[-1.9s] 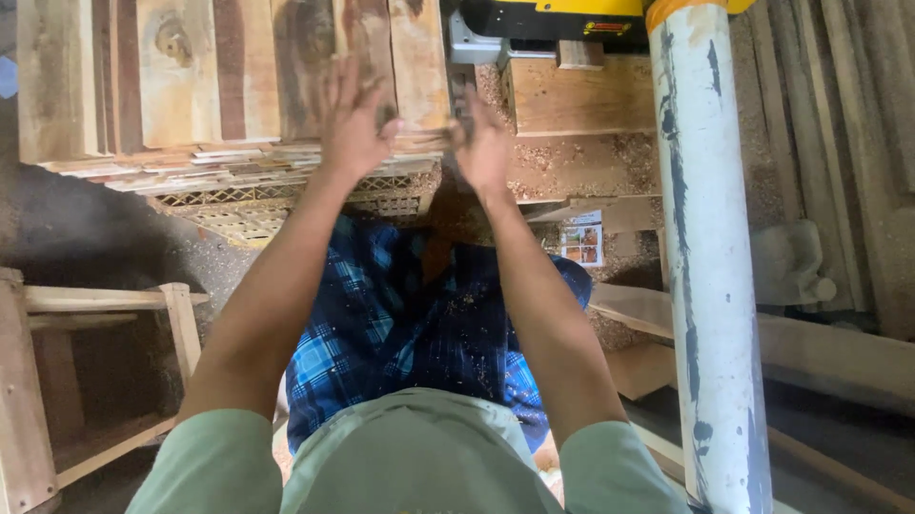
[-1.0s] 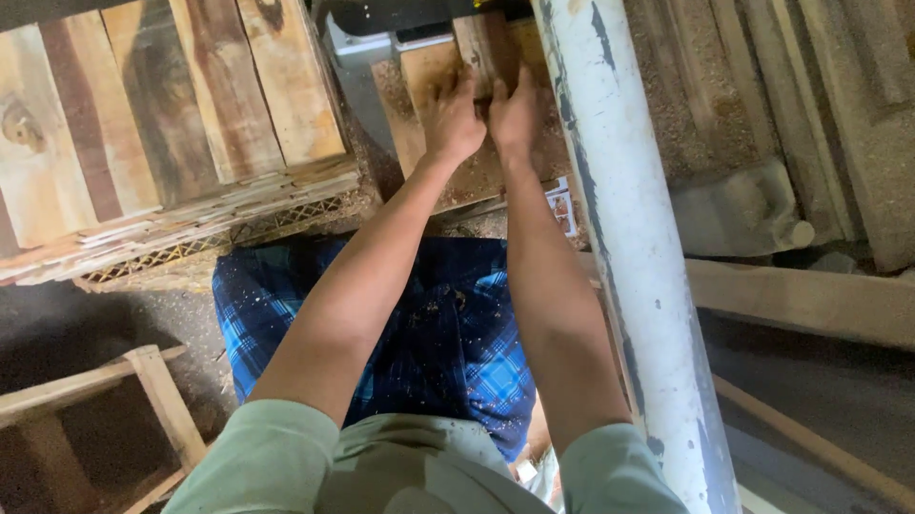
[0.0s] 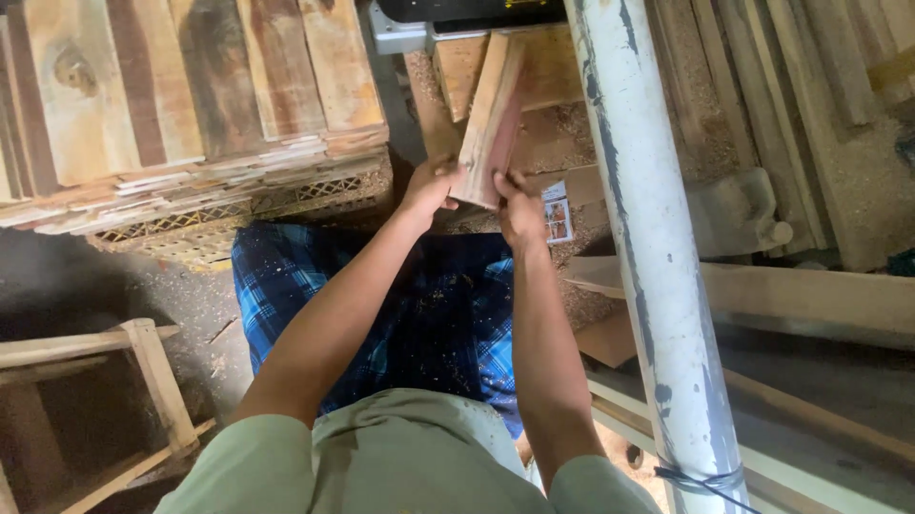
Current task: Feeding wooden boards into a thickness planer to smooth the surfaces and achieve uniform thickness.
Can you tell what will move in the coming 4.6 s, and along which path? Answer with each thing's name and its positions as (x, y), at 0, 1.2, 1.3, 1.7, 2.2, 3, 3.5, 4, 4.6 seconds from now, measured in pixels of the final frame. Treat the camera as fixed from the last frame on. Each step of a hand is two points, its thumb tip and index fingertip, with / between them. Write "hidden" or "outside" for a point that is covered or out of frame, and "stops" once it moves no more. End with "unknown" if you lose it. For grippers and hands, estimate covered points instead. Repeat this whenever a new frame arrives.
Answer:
pale wooden board with dark red stripe: (489, 121) (108, 122) (88, 130) (10, 148) (70, 113) (213, 59) (217, 60) stops
left hand: (464, 164)/(452, 159) (109, 182)/(99, 165) (76, 189)/(66, 171) outside (28, 167)/(16, 137) (238, 147)/(206, 90) (234, 150)/(212, 97) (236, 147)/(218, 101) (245, 150)/(215, 97)
right hand: (490, 166)/(497, 159) (133, 215)/(142, 132) (111, 222)/(115, 139) (39, 234)/(38, 149) (88, 196)/(70, 126) (240, 151)/(231, 99) (243, 151)/(244, 100) (313, 140)/(328, 70) (327, 140)/(324, 73)

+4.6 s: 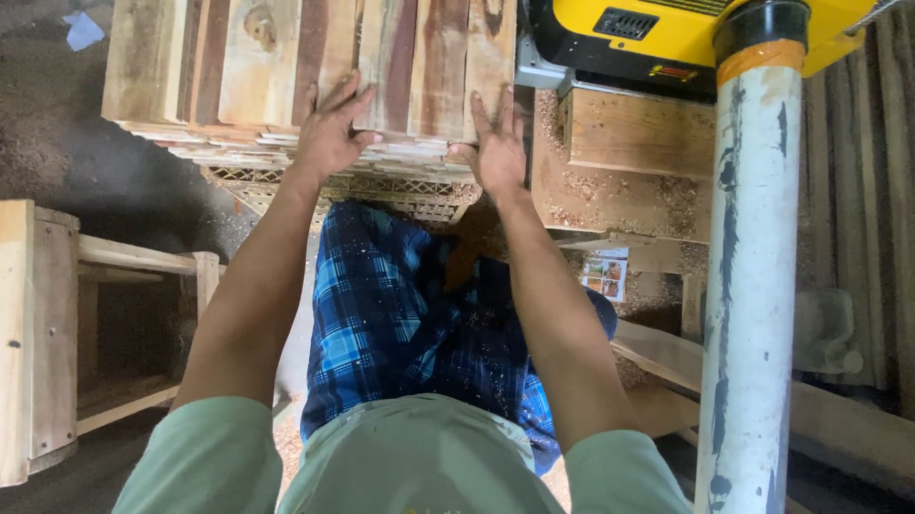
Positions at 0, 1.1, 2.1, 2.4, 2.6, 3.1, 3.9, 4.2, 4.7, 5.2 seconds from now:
left hand: (388, 136)/(380, 83) (572, 182)/(590, 153) stops
right hand: (451, 146)/(475, 89) (585, 183)/(604, 154) stops

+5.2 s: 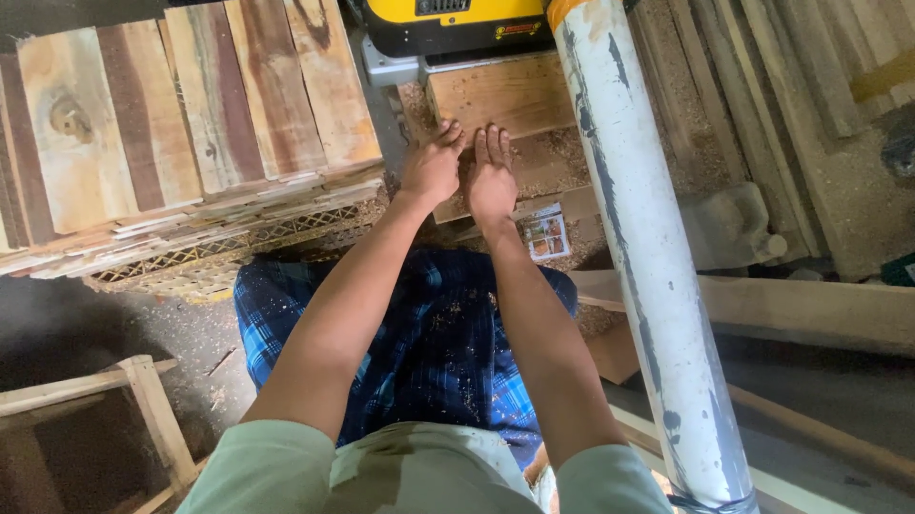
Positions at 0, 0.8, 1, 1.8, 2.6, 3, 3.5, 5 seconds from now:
grey-brown wooden board: hidden (492, 62) (492, 62) (487, 84) (464, 154) (485, 104) (453, 146) (136, 136)
left hand: (457, 166)/(465, 137) (456, 156)/(463, 140) (460, 140)/(464, 141) (495, 128)/(477, 105) (442, 197)/(440, 188) (443, 186)/(442, 166) (437, 182)/(431, 184) (135, 165)/(109, 138)
right hand: (475, 170)/(483, 136) (477, 164)/(481, 132) (497, 139)/(495, 118) (498, 119)/(510, 103) (461, 196)/(472, 187) (475, 192)/(485, 166) (468, 184)/(471, 166) (183, 214)/(165, 165)

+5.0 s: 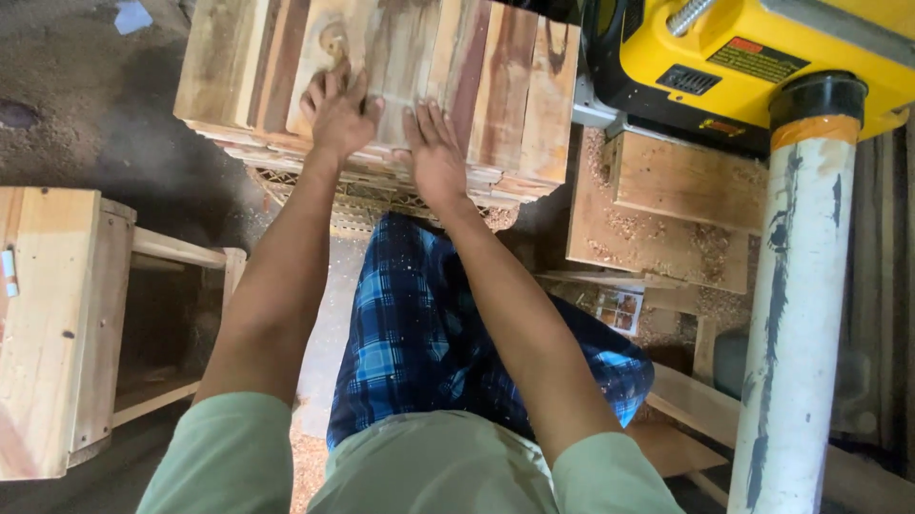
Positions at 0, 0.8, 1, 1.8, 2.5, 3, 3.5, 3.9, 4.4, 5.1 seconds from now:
left hand: (381, 94)/(367, 63) (378, 105)/(372, 79) (378, 103)/(371, 77) (379, 105)/(370, 83) (379, 106)/(371, 90) (383, 106)/(369, 78) (411, 107)/(396, 62) (505, 153)/(503, 120) (551, 148)/(546, 115) (542, 144)/(543, 117)
right hand: (392, 149)/(404, 104) (391, 150)/(402, 107) (392, 151)/(403, 106) (400, 151)/(409, 106) (521, 119)/(567, 88) (548, 142)/(572, 117) (510, 128)/(546, 101) (515, 143)/(555, 112) (536, 151)/(548, 149) (552, 153)/(560, 143)

